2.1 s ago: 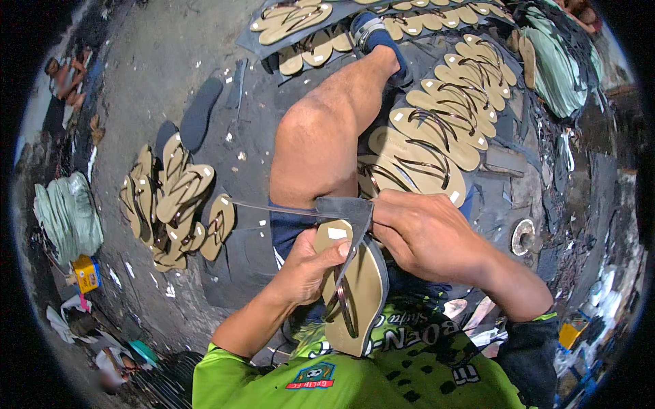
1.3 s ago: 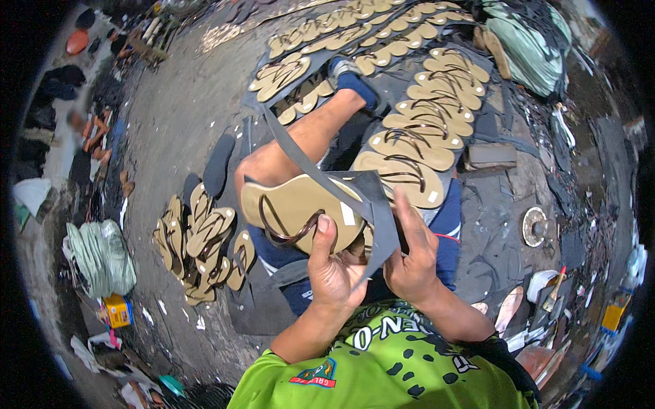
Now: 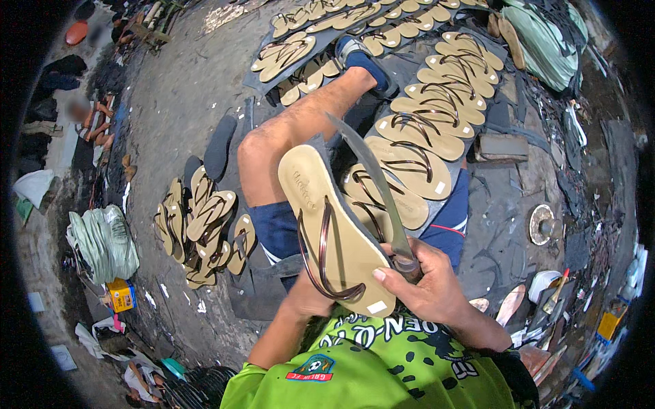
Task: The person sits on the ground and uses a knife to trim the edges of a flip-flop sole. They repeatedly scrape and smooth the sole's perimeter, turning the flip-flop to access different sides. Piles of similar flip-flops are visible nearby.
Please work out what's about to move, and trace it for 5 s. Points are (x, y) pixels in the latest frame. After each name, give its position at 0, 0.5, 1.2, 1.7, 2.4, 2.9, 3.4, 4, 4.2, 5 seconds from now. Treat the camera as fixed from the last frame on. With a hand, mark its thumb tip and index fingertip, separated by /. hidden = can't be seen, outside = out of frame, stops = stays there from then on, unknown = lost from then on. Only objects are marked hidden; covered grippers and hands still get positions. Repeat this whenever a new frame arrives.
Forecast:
long knife: (381, 189) (368, 309) (288, 201) (353, 211) (344, 240) (328, 216) (297, 206) (326, 161) (329, 186) (347, 201)
tan flip-flop with brown straps: (333, 233) (336, 280) (338, 280) (333, 226) (334, 271) (340, 278) (346, 286) (307, 206) (305, 200) (312, 206)
left hand: (340, 306)/(348, 241) (311, 271)/(311, 243) (317, 274)/(315, 242) (275, 225)/(295, 206) (282, 221)/(308, 226) (296, 216)/(321, 222) (328, 232)/(340, 231) (309, 258)/(346, 247) (299, 200)/(326, 183) (333, 218)/(355, 205)
right hand: (379, 274)/(380, 253) (409, 321)/(394, 304) (341, 226)/(328, 202) (349, 288)/(351, 257) (385, 270)/(375, 245) (379, 240)/(358, 213) (360, 212)/(335, 195) (389, 220)/(358, 184) (387, 239)/(375, 210) (404, 259)/(395, 225)

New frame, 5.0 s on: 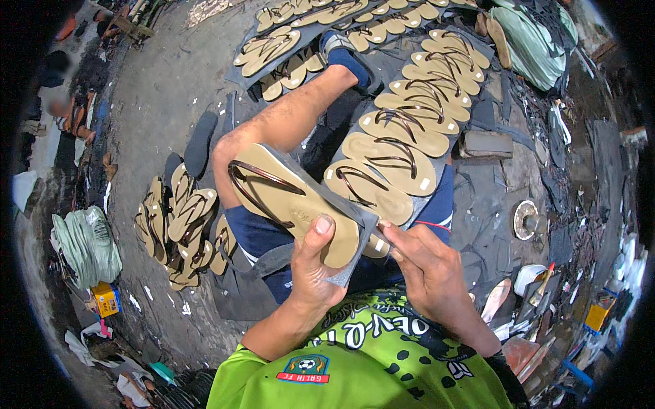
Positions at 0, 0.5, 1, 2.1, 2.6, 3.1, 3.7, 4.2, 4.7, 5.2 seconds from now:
long knife: (333, 199) (295, 221) (439, 186) (384, 269) (276, 189) (272, 197) (278, 217) (352, 261) (473, 152) (376, 281)
tan flip-flop with brown straps: (294, 204) (300, 228) (168, 170) stops
tan flip-flop with brown straps: (372, 241) (372, 241) (372, 241) (289, 264) (289, 257) (288, 264) (262, 286) (283, 285) (304, 282) (295, 286)
tan flip-flop with brown straps: (368, 191) (368, 191) (368, 191) (330, 208) (325, 205) (310, 219) (324, 241) stops
grey rubber sheet of tan flip-flops: (423, 107) (423, 107) (423, 107) (400, 120) (395, 116) (403, 121) (410, 113) stops
left hand: (320, 218)/(340, 204) (325, 274)/(331, 236) (308, 248)/(317, 231) (288, 259)/(303, 243) (295, 266)/(309, 250) (301, 281)/(312, 264) (289, 310)/(286, 279) (247, 233)/(278, 234) (294, 257)/(308, 238) (283, 253)/(295, 241)
right hand: (393, 258)/(383, 223) (358, 257)/(338, 227) (426, 224)/(422, 222) (396, 308)/(393, 288) (362, 280)/(352, 255) (348, 285)/(345, 265) (295, 284)/(288, 267) (374, 309)/(359, 288) (443, 208)/(402, 175) (383, 308)/(355, 274)

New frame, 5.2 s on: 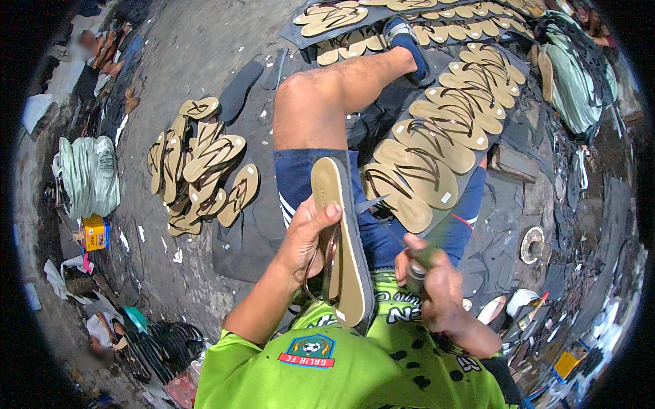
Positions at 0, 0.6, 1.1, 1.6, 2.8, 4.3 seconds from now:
long knife: (430, 251) (347, 247) (378, 134) (365, 204) (334, 156) (403, 158)
tan flip-flop with brown straps: (342, 242) (343, 242) (356, 249) (337, 238) (351, 215) (375, 156)
left hand: (335, 206)/(343, 198) (318, 192)/(342, 196) (348, 206)/(361, 206) (317, 183)/(346, 188) (364, 192)/(382, 188) (389, 163)/(402, 157)
right hand: (432, 279)/(409, 240) (399, 272)/(396, 248) (403, 169)/(398, 138) (410, 238)/(406, 213) (412, 165)/(381, 148) (440, 234)/(452, 197)

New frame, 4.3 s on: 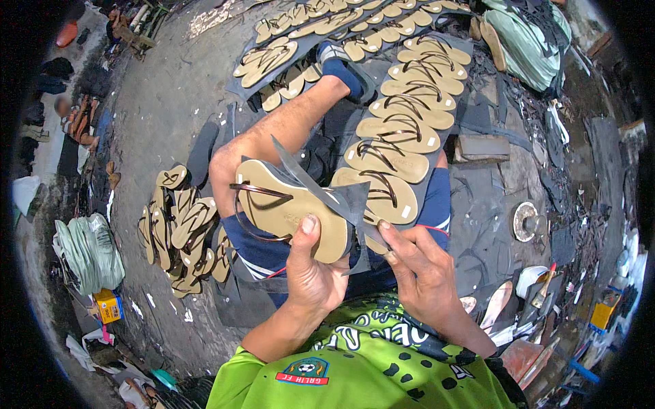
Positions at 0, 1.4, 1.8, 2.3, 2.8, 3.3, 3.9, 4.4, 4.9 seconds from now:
long knife: (327, 199) (290, 277) (303, 263) (285, 212) (358, 156) (312, 245) (291, 224) (263, 216) (281, 219)
tan flip-flop with brown straps: (293, 210) (281, 238) (288, 245) (292, 238) (309, 236) (298, 290) (299, 276) (290, 267) (309, 270)
left hand: (303, 214)/(323, 201) (278, 257)/(300, 254) (282, 264)/(307, 265) (288, 257)/(311, 255) (323, 275)/(319, 257) (260, 234)/(275, 216) (282, 226)/(292, 216) (287, 226)/(297, 214) (318, 237)/(321, 234)
right hand: (389, 259)/(384, 225) (362, 302)/(337, 276) (365, 287)/(347, 264) (337, 246)/(322, 217) (326, 219)/(326, 208) (361, 277)/(351, 250) (352, 248)/(333, 220) (336, 236)/(316, 208) (354, 223)/(331, 204)

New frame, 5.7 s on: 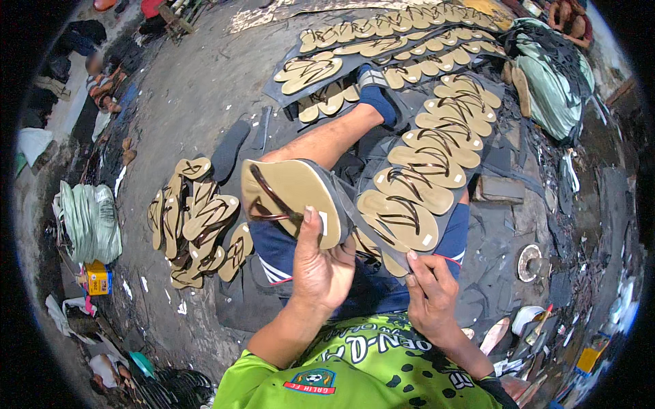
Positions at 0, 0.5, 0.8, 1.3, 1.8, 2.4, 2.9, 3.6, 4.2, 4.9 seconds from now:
long knife: (370, 233) (375, 230) (353, 221) (346, 260) (338, 203) (437, 295) (439, 252) (337, 241) (306, 190) (345, 189)
tan flip-flop with brown straps: (294, 202) (319, 210) (326, 233) (323, 244) (331, 255) hidden hidden hidden hidden hidden
tan flip-flop with brown straps: (381, 251) (381, 251) (381, 251) (381, 251) (381, 251) (383, 242) (359, 236) (325, 269) (317, 269) (311, 300)
grey rubber sheet of tan flip-flops: (440, 153) (440, 153) (440, 153) (440, 153) (440, 153) (441, 150) (429, 158) (421, 165) (421, 164) (435, 161)
left hand: (302, 211)/(318, 200) (336, 229)/(348, 212) (351, 271)/(364, 248) (336, 290)/(351, 281) (327, 310)/(328, 285) (380, 243)/(382, 248) (376, 240)/(384, 230) (346, 283)/(351, 270) (357, 290)/(358, 282) (343, 334)/(340, 314)
right hand: (405, 281)/(409, 256) (407, 277)/(409, 245) (408, 274)/(392, 235) (399, 294)/(385, 262) (373, 233)/(363, 206) (450, 270)/(441, 263) (437, 297)/(424, 279) (381, 316)/(384, 302) (334, 262)/(333, 242) (341, 253)/(332, 259)

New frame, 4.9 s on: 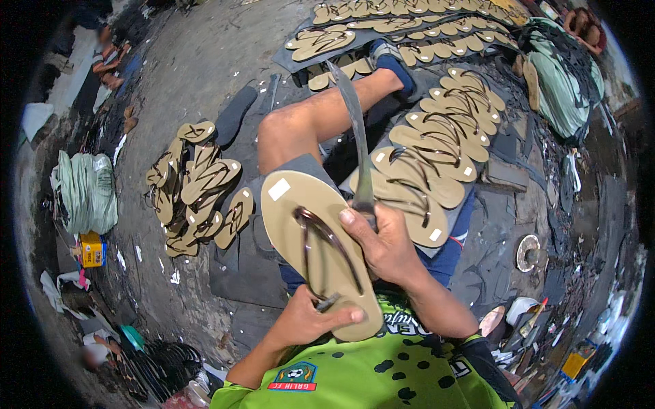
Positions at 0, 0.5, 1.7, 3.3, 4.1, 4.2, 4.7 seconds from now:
long knife: (360, 143) (388, 247) (333, 194) (396, 242) (388, 169) (383, 177) (377, 313)
tan flip-flop with brown straps: (320, 254) (318, 240) (334, 219) (385, 174) (352, 204) (346, 203) (332, 256)
left hand: (347, 301)/(344, 280) (268, 187)/(298, 186) (326, 196)/(340, 195) (353, 211)/(365, 199) (368, 285)/(360, 240) (309, 260)/(330, 213) (321, 254)/(323, 233)
right hand: (352, 208)/(340, 218) (405, 294)/(390, 274) (398, 233)/(384, 201) (422, 279)/(432, 255) (394, 242)/(390, 217) (374, 263)/(377, 236) (420, 324)/(412, 305)

